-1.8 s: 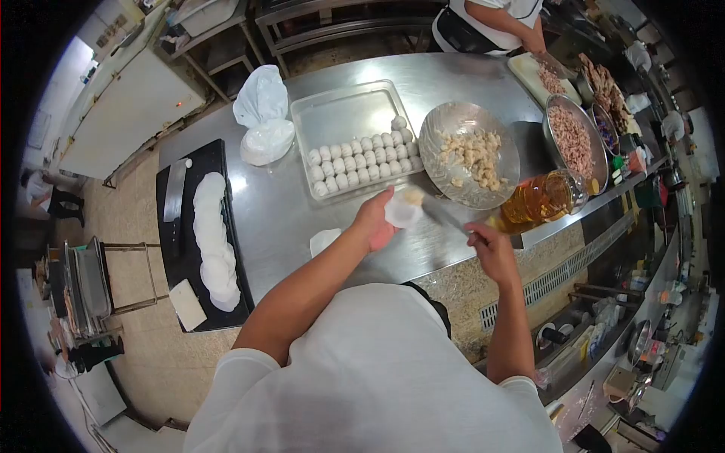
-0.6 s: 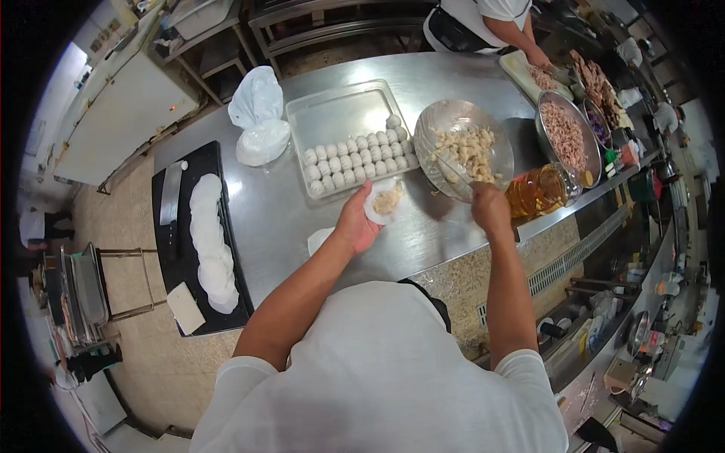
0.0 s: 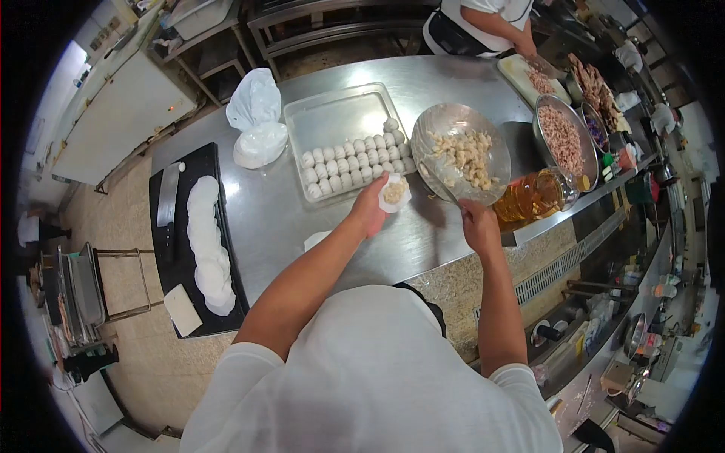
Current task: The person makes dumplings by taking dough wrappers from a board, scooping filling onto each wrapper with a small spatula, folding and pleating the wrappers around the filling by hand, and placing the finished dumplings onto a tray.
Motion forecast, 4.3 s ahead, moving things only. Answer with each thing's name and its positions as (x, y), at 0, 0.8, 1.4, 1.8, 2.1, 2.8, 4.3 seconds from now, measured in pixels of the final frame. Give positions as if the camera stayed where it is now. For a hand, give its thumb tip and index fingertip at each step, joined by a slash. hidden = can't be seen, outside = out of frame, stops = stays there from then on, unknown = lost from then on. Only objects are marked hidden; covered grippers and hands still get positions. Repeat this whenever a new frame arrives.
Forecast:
small metal spatula: (444, 188) (470, 198) (429, 235) (471, 202) (450, 189) (435, 183) (435, 183)
white dumpling wrapper: (394, 194) (409, 198) (376, 224) (371, 218) (356, 225) (336, 291) (339, 299)
left hand: (384, 169)/(398, 173) (390, 168)/(417, 176) (353, 193)/(383, 196) (346, 192)/(375, 191) (316, 204)/(359, 196) (371, 320)/(362, 250) (368, 312)/(357, 276)
right hand: (468, 207)/(462, 198) (484, 216)/(483, 213) (470, 243)/(469, 233) (493, 219)/(497, 214) (455, 207)/(461, 201) (374, 315)/(384, 256) (376, 296)/(378, 288)

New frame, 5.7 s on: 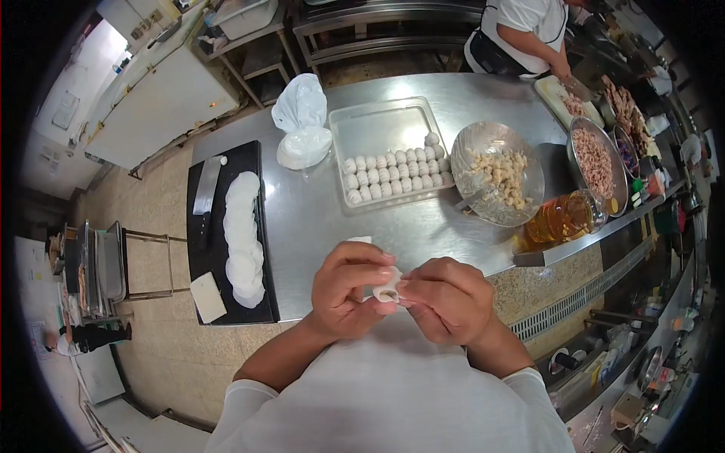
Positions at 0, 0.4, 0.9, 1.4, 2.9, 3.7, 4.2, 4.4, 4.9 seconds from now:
white dumpling wrapper: (387, 290) (389, 291) (379, 272) (347, 252) (411, 146) (418, 142) stops
white dumpling wrapper: (359, 240) (359, 240) hidden hidden (357, 251) (356, 266) (327, 262) (325, 264) (326, 255)
left hand: (402, 303)/(397, 274) (385, 307)/(383, 274) (366, 275)/(366, 220) (326, 252)/(332, 208) (351, 261)/(346, 240) (349, 250)/(351, 250) (317, 247)/(323, 241) (316, 252)/(321, 239) (302, 238)/(311, 228)
right hand: (401, 294)/(400, 283) (401, 296)/(404, 284) (382, 292)/(385, 256) (351, 268)/(339, 228) (407, 147)/(401, 133) (348, 270)/(351, 220) (332, 268)/(325, 230) (335, 260)/(332, 226) (359, 230)/(357, 207)

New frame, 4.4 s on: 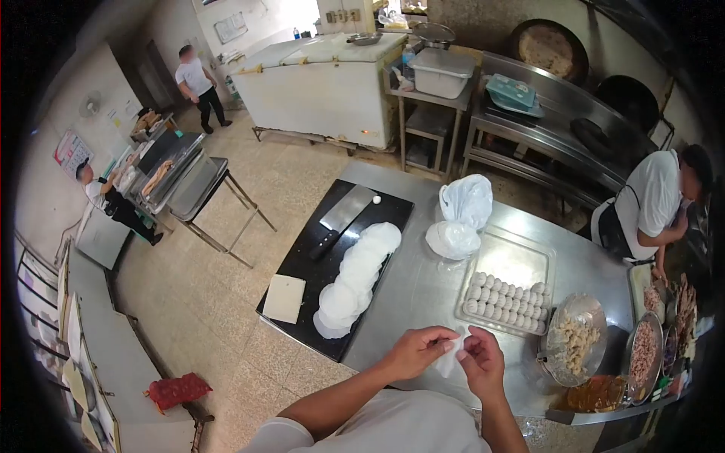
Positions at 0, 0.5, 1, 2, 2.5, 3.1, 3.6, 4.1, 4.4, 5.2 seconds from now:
white dumpling wrapper: (451, 353) (464, 349) (490, 339) (472, 368) (481, 363) (478, 366) (480, 367) (467, 355) (433, 317) (480, 346)
white dumpling wrapper: hidden (472, 346) (492, 345) (470, 368) (475, 361) (472, 365) (476, 366) (479, 356) (497, 310) (501, 314)
left hand: (451, 341)/(457, 333) (454, 327)/(462, 323) (468, 327)/(473, 311) (466, 354)/(467, 352) (474, 350)/(475, 348) (473, 363)/(465, 360) (471, 359)/(464, 359) (460, 351)/(460, 340) (420, 311)/(424, 287) (470, 330)/(481, 329)
right hand: (456, 354)/(470, 327) (491, 342)/(499, 325) (513, 341)/(518, 323) (482, 360)/(486, 339) (490, 357)/(494, 339) (483, 358)/(488, 341) (488, 357)/(494, 339) (495, 350)/(504, 330) (513, 306)/(517, 293) (484, 349)/(498, 333)

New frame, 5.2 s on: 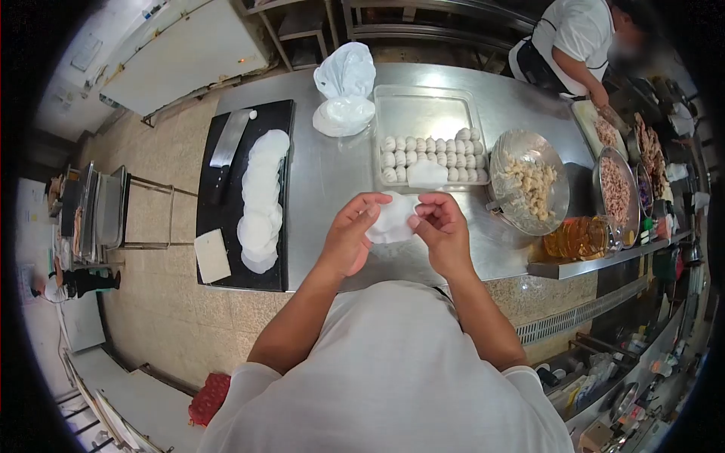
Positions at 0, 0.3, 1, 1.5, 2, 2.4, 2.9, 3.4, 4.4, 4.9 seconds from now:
small metal spatula: (503, 202) (503, 202) (503, 202) (512, 208) (558, 216) (537, 223) (534, 221) (531, 228) (505, 233) (507, 238)
white dumpling wrapper: (393, 219) (424, 223) (391, 224) (411, 237) (433, 253) (426, 211) (479, 206) (482, 217) (476, 212) (467, 217)
left hand: (373, 203)/(390, 197) (375, 208)/(391, 206) (358, 202)/(399, 204) (408, 234)/(416, 218) (421, 241)/(432, 240) (418, 193)/(427, 192) (485, 209)/(480, 203) (484, 192)/(491, 202) (472, 184)/(486, 196) (464, 190)/(477, 200)
right hand: (407, 220)/(418, 195) (425, 223)/(424, 205) (414, 221)/(401, 222) (493, 219)/(501, 213) (568, 236)/(567, 238) (550, 244)/(546, 233) (554, 242)/(547, 232) (550, 253)/(545, 239) (530, 261)/(525, 247) (530, 265)/(525, 253)

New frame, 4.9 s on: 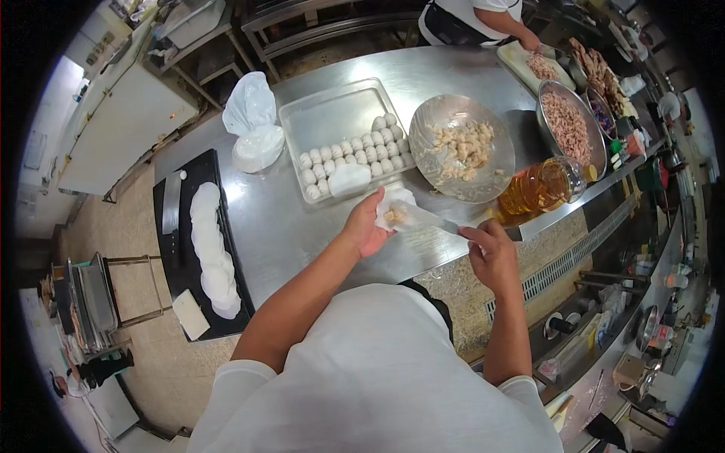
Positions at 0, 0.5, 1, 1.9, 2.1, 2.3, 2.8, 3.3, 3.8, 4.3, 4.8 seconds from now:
small metal spatula: (437, 222) (474, 194) (482, 203) (466, 203) (466, 194) (462, 200) (433, 225) (422, 226) (446, 180) (427, 188) (427, 188)
white dumpling wrapper: (395, 211) (387, 208) (389, 213) (400, 211) (404, 210) (404, 209) (393, 214) (386, 214) (339, 229) (311, 289) (299, 324)
left hand: (382, 184)/(402, 189) (367, 182)/(387, 183) (375, 188)/(392, 191) (392, 187)/(408, 193) (398, 185)/(414, 192) (398, 184)/(413, 192) (377, 183)/(403, 191) (363, 183)/(393, 189) (305, 213)/(339, 202) (328, 333)/(307, 243) (328, 360)/(303, 298)
right hand: (476, 240)/(464, 230) (498, 211)/(492, 202) (504, 215)/(496, 206) (498, 220)/(490, 211) (494, 217)/(486, 209) (491, 220)/(483, 209) (474, 239)/(463, 228) (465, 244)/(456, 233) (450, 205)/(448, 191) (338, 283)/(350, 238) (335, 340)/(338, 303)

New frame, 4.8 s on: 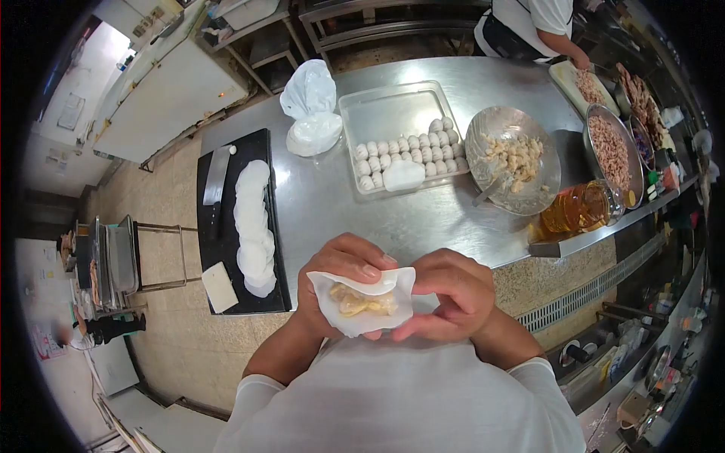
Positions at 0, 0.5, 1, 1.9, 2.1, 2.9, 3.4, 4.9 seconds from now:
white dumpling wrapper: (362, 300) (365, 317) (360, 308) (374, 295) (383, 296) (382, 294) (389, 277) (414, 117)
left hand: (385, 340)/(373, 273) (386, 352)/(386, 298) (388, 330)/(382, 291) (384, 315)/(380, 275) (392, 313)/(390, 278) (380, 314)/(382, 281) (389, 287)/(390, 250) (349, 189)/(343, 176)
right hand: (394, 321)/(406, 283) (404, 307)/(409, 297) (400, 302)/(397, 288) (408, 296)/(398, 282) (403, 293)/(398, 283) (398, 291)/(393, 281) (403, 277)/(400, 273) (420, 115)/(415, 106)

